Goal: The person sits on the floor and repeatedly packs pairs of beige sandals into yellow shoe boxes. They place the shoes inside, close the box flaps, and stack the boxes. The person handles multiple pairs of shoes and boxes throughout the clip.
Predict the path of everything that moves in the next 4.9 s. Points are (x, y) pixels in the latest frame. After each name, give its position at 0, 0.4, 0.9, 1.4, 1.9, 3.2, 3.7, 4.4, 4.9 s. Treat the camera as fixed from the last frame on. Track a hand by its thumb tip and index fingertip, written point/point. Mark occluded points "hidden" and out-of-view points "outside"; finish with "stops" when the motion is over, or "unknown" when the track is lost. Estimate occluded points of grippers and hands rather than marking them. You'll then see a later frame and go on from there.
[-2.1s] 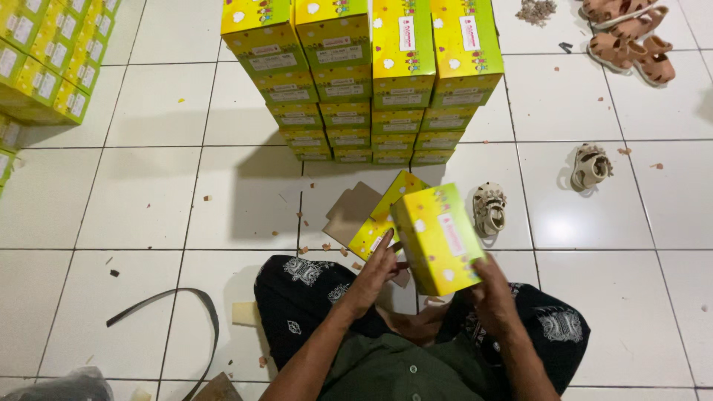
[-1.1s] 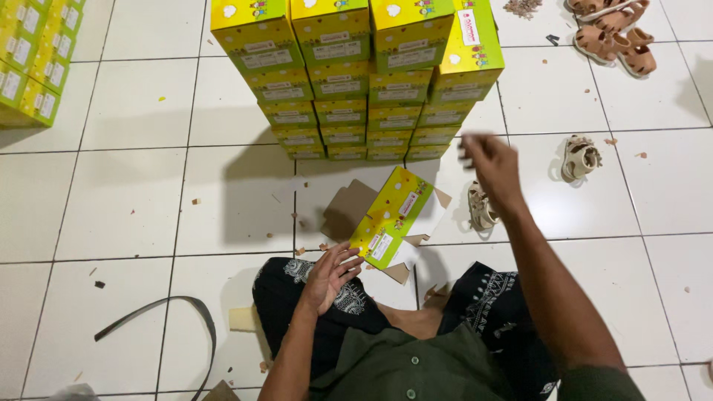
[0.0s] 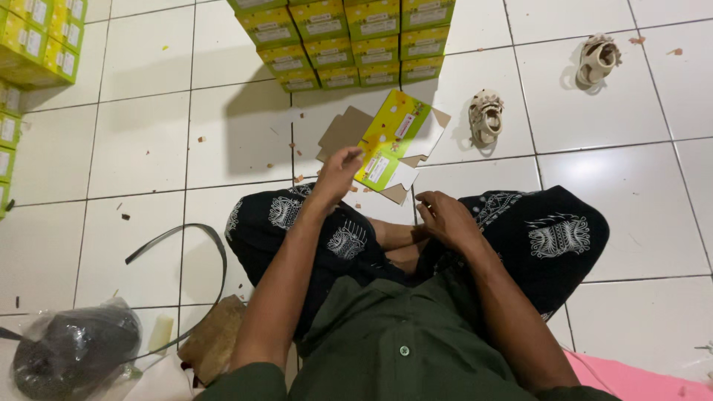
yellow-green shoe box with open flaps: (388, 143) (389, 142) (409, 166) (435, 147) (389, 179) (395, 188) (401, 191) (407, 191) (409, 187)
left hand: (365, 157)/(362, 148) (374, 161)/(358, 148) (383, 160)/(376, 172) (378, 149)/(364, 144) (380, 150)/(357, 102) (392, 178)/(380, 141) (392, 189)/(378, 155) (396, 190)/(375, 160) (403, 186)/(379, 150)
right hand: (421, 206)/(420, 198) (417, 183)/(421, 176) (431, 177)/(426, 184) (445, 176)/(442, 174) (407, 161)/(417, 171) (410, 181)/(388, 158) (423, 168)/(406, 144) (410, 185)/(444, 170) (422, 207)/(446, 161)

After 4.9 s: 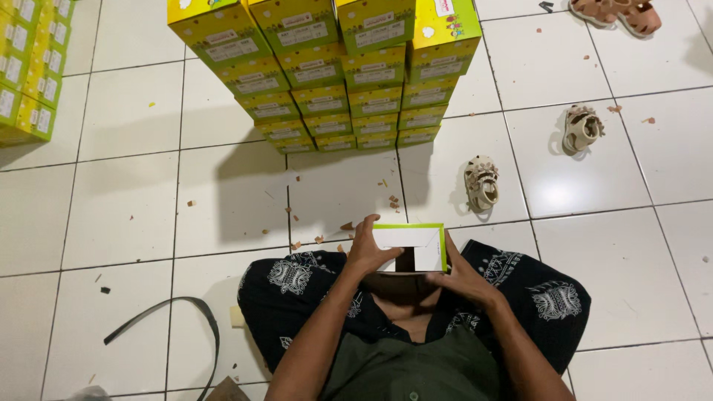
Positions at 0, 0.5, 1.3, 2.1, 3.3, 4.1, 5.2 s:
yellow-green shoe box with open flaps: (408, 252) (407, 247) (406, 248) (404, 220) (445, 264) (436, 269) (429, 269)
left hand: (403, 251)/(376, 212) (397, 245)/(371, 218) (394, 240)/(366, 215) (397, 241)/(369, 211) (417, 282)/(421, 248) (410, 281)/(417, 260) (405, 273)/(411, 253)
right hand: (425, 278)/(445, 226) (418, 244)/(435, 228) (419, 249)/(440, 230) (465, 243)/(445, 241) (477, 259)/(443, 261) (438, 293)/(426, 287) (454, 263)/(423, 262)

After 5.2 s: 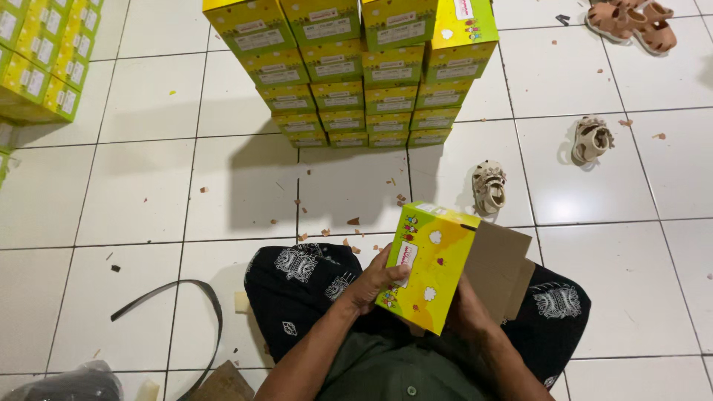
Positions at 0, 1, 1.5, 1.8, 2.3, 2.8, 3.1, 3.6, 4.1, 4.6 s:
closed yellow-green shoe box: (399, 21) (399, 21) (399, 21) (399, 21) (399, 21) (399, 21) (399, 21) (399, 21) (399, 21) outside
yellow-green shoe box with open flaps: (432, 267) (431, 271) (431, 266) (431, 266) (435, 260) (436, 253) (418, 241) (430, 227) (403, 226) (403, 226)
left hand: (409, 268)/(416, 251) (409, 272)/(415, 254) (406, 270)/(414, 249) (407, 269)/(414, 250) (411, 266)/(420, 244) (411, 260)/(411, 240) (397, 250)/(403, 232) (372, 240)/(369, 232) (348, 138)/(346, 119) (397, 57)/(371, 44)
right hand: (457, 263)/(427, 262) (447, 270)/(421, 273) (452, 263)/(430, 268) (460, 261)/(433, 269) (474, 252)/(434, 253) (473, 245)/(443, 247) (448, 260)/(437, 252) (416, 255)/(422, 251) (459, 111)/(461, 100) outside/(439, 17)

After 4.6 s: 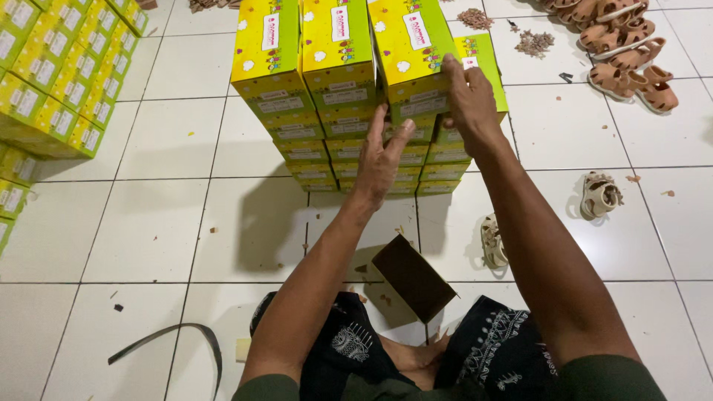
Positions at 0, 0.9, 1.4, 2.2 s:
closed yellow-green shoe box: (416, 53) (488, 51) (478, 53) (468, 66)
closed yellow-green shoe box: (412, 129) (412, 129) (411, 80) (401, 121)
left hand: (409, 125)/(384, 106) (392, 98)/(365, 117) (416, 128)/(413, 80) (421, 62)/(408, 59)
right hand: (451, 57)/(449, 85) (535, 70)/(517, 86) (531, 74)/(511, 91) (422, 149)/(424, 149)

